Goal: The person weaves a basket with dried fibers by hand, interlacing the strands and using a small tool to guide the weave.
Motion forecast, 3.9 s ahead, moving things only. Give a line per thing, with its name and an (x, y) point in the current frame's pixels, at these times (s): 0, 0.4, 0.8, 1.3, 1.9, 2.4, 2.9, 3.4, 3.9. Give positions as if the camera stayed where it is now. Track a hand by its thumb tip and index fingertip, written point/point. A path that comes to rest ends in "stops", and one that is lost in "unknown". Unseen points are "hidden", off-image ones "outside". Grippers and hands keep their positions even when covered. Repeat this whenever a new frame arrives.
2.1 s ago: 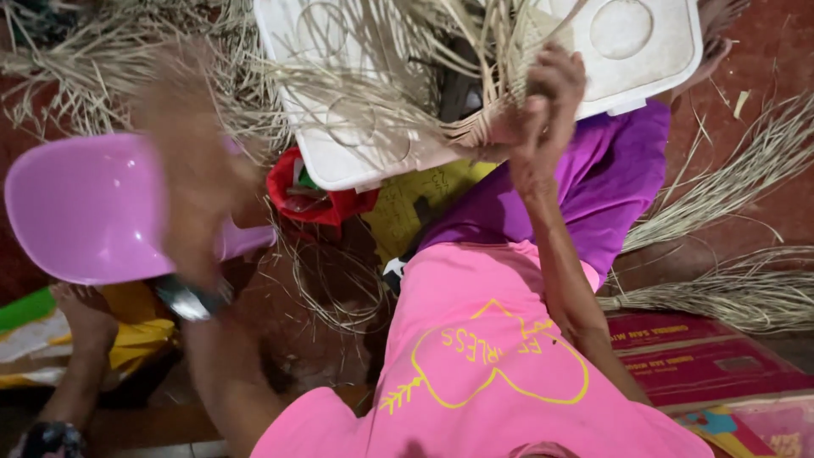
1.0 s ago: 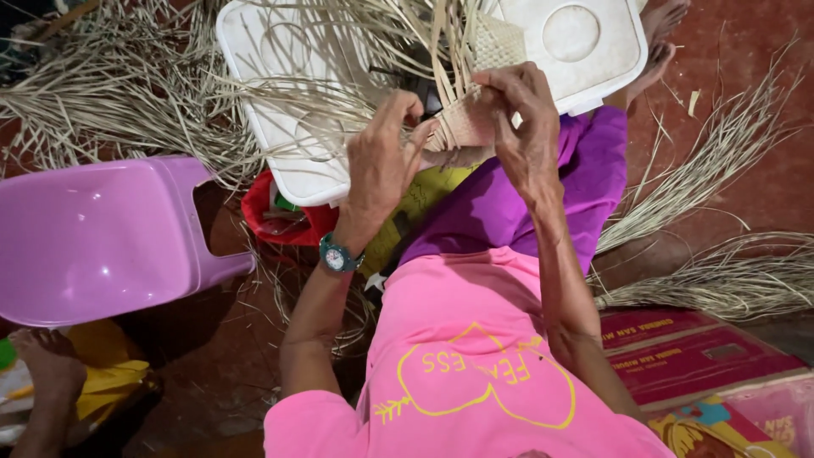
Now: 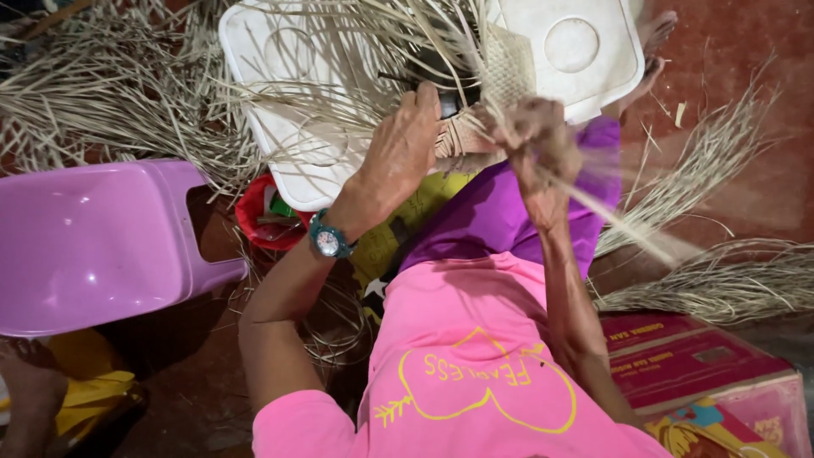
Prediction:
partly woven straw basket: (473, 89) (459, 96) (464, 100) (465, 104) (472, 106) (470, 108) (474, 111) stops
left hand: (433, 126)/(432, 102) (432, 131)/(435, 129) (446, 136)/(435, 127) (449, 128)/(435, 127) (452, 131)/(435, 121) (459, 136)/(435, 129) (460, 136)/(436, 132) (461, 128)/(433, 126) (467, 132)/(438, 126)
right hand: (552, 131)/(541, 124) (454, 105)/(467, 80) (486, 79)/(492, 79) (467, 116)/(471, 102) (472, 127)/(465, 127) (459, 113)/(470, 105) (465, 144)/(480, 128) (479, 139)/(482, 132) (476, 139)/(492, 134)

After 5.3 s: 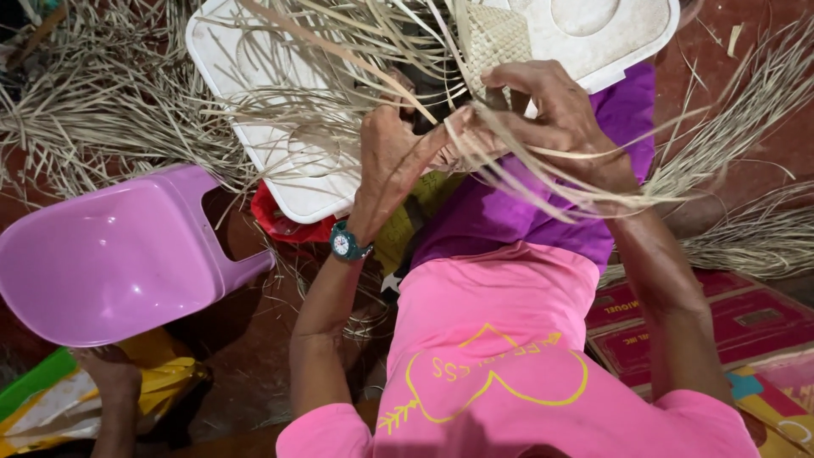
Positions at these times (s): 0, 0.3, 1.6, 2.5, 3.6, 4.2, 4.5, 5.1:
left hand: (460, 120)/(408, 142) (462, 117)/(415, 138) (461, 105)/(409, 105) (458, 99)/(416, 74) (427, 119)/(418, 88) (426, 116)/(421, 96) (431, 120)/(424, 78) (445, 120)/(449, 77)
right hand: (493, 111)/(493, 93) (484, 118)/(485, 75) unknown

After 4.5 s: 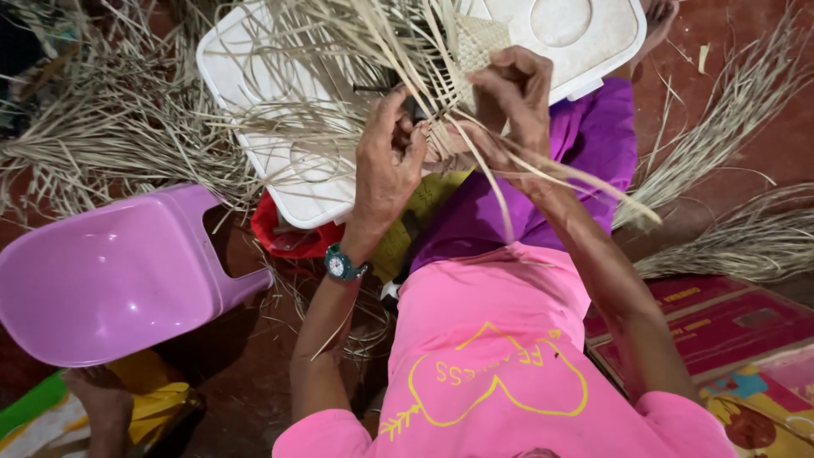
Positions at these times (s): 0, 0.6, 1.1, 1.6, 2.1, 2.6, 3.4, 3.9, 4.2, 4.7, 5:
left hand: (419, 130)/(412, 92) (432, 130)/(434, 91) (425, 134)/(439, 107) (428, 141)/(420, 109) (421, 139)/(393, 99) (427, 140)/(395, 104) (431, 136)/(398, 97) (437, 132)/(399, 99) (429, 134)/(398, 99) (437, 132)/(395, 98) (439, 127)/(366, 81)
right hand: (448, 119)/(471, 71) (463, 120)/(471, 114) (445, 128)/(445, 114) (443, 132)/(431, 114) (442, 141)/(439, 136) (434, 128)/(442, 123) (443, 135)/(442, 133) (452, 138)/(457, 124) (447, 126)/(458, 115) (443, 109)/(452, 100) (489, 154)/(487, 147)

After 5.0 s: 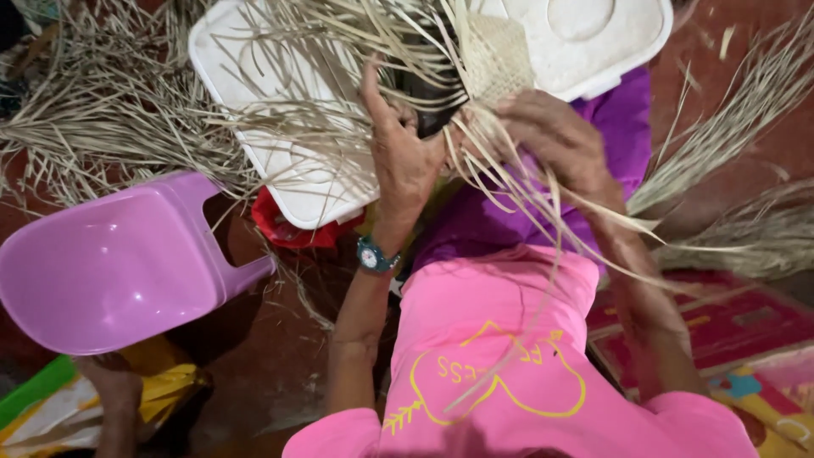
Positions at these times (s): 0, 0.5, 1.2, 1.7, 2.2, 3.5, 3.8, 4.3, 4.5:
partly woven straw basket: (466, 87) (445, 98) (466, 102) (468, 97) (468, 101) (470, 109) (475, 107) (476, 121) (489, 127)
left hand: (457, 113)/(376, 60) (452, 114)/(360, 65) (478, 111)/(379, 63) (457, 99)/(377, 65) (449, 157)/(380, 61) (448, 137)/(429, 122) (446, 135)/(428, 115) (432, 143)/(428, 130) (451, 156)/(446, 106)
right hand: (513, 146)/(510, 139) (449, 181)/(426, 148) (571, 159)/(553, 78) (488, 114)/(488, 101) (494, 143)/(474, 124) (477, 130)/(458, 121) (476, 141)/(459, 122) (461, 95)/(455, 107) (495, 149)/(504, 93)

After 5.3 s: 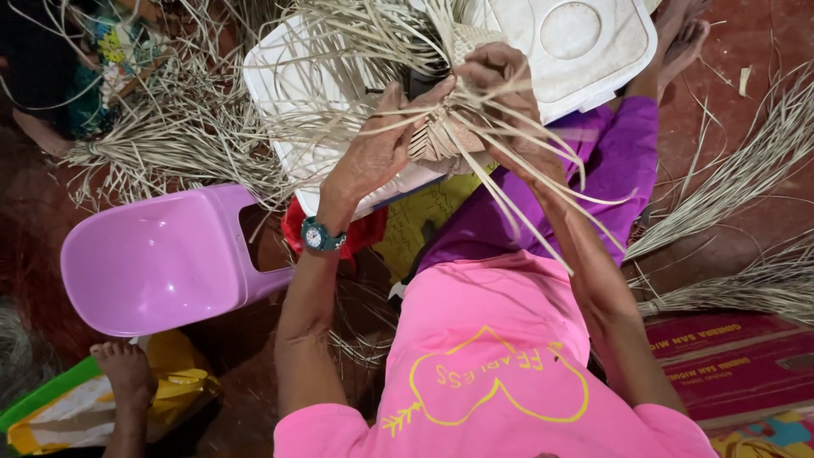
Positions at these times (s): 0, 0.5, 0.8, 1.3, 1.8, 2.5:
partly woven straw basket: (448, 92) (449, 92) (449, 94) (449, 95) (454, 92) (434, 82)
left hand: (406, 128)/(424, 88) (425, 125)/(441, 88) (424, 130)/(427, 96) (428, 123)/(441, 96) (429, 117)/(435, 96) (424, 104)/(417, 108)
right hand: (467, 97)/(458, 74) (483, 80)/(484, 50) (457, 96)/(476, 53) (479, 72)/(488, 41) (464, 93)/(464, 66) (434, 100)/(439, 84)

